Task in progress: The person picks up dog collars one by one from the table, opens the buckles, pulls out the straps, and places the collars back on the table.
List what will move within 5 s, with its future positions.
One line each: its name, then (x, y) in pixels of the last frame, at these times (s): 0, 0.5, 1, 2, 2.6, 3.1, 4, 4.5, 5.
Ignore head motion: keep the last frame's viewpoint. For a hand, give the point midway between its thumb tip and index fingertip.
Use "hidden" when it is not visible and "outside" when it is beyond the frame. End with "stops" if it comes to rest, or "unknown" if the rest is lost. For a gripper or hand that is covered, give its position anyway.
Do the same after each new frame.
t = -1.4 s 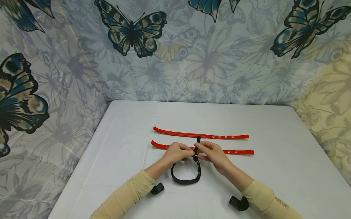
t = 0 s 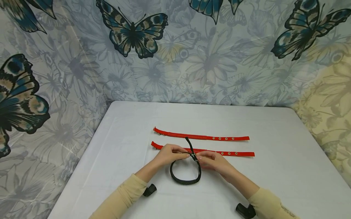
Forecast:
black dog collar: (185, 182) (186, 183) (188, 184) (191, 187) (194, 187) (197, 182) (202, 166) stops
left hand: (193, 156) (191, 155) (189, 154) (188, 155) (190, 155) (185, 153) (167, 158) (162, 158) (159, 159)
right hand: (201, 158) (200, 161) (202, 160) (202, 158) (201, 155) (209, 152) (246, 160) (248, 164) (248, 170)

